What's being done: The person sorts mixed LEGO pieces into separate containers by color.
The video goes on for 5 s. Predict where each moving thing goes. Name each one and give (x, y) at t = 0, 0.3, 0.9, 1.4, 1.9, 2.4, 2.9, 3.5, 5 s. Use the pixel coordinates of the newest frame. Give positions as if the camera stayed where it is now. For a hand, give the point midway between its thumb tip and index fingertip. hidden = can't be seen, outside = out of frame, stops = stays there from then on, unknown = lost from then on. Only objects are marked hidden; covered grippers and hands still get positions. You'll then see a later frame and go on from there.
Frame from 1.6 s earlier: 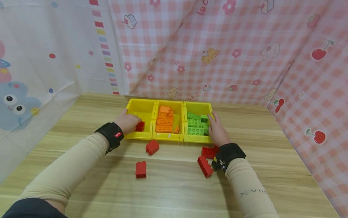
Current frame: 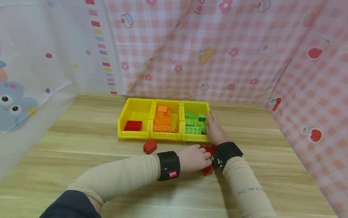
long red brick: (207, 169) (206, 171) (185, 159) (146, 129) (140, 114) (139, 117) (136, 118) stops
small red brick: (138, 169) (138, 169) (138, 169) (138, 169) (138, 169) (138, 169) (138, 169) (138, 169) (143, 125)
left hand: (204, 161) (202, 164) (182, 155) (146, 130) (139, 114) (138, 117) (137, 119) (142, 157) (143, 125)

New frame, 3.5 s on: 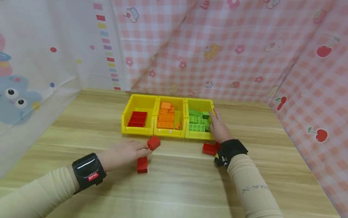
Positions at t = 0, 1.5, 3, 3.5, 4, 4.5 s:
small red brick: (142, 165) (147, 122) stops
small red brick: (154, 143) (154, 143) (157, 143) (156, 144) (144, 114) (147, 114)
left hand: (146, 153) (147, 122) (159, 140) (159, 139) (146, 114) (148, 113)

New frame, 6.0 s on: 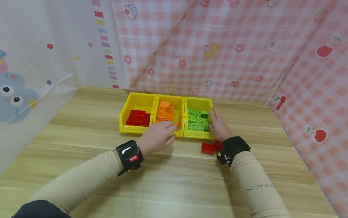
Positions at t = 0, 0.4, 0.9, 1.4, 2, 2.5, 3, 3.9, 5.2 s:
medium red brick: (208, 148) (208, 148) (210, 152) (179, 146) (142, 108) (141, 106) (140, 109) stops
left hand: (175, 132) (203, 147) (206, 148) (178, 147) (142, 109) (140, 104) (138, 107) (141, 110) (218, 148)

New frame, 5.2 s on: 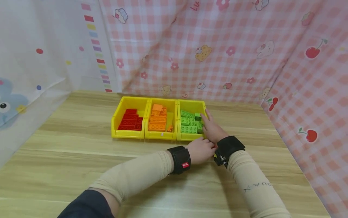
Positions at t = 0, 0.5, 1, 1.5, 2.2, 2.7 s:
small red brick: hidden (178, 157) (139, 152) (139, 130) (144, 110) hidden
left hand: (211, 150) (178, 155) (142, 148) (141, 131) (144, 108) (144, 109)

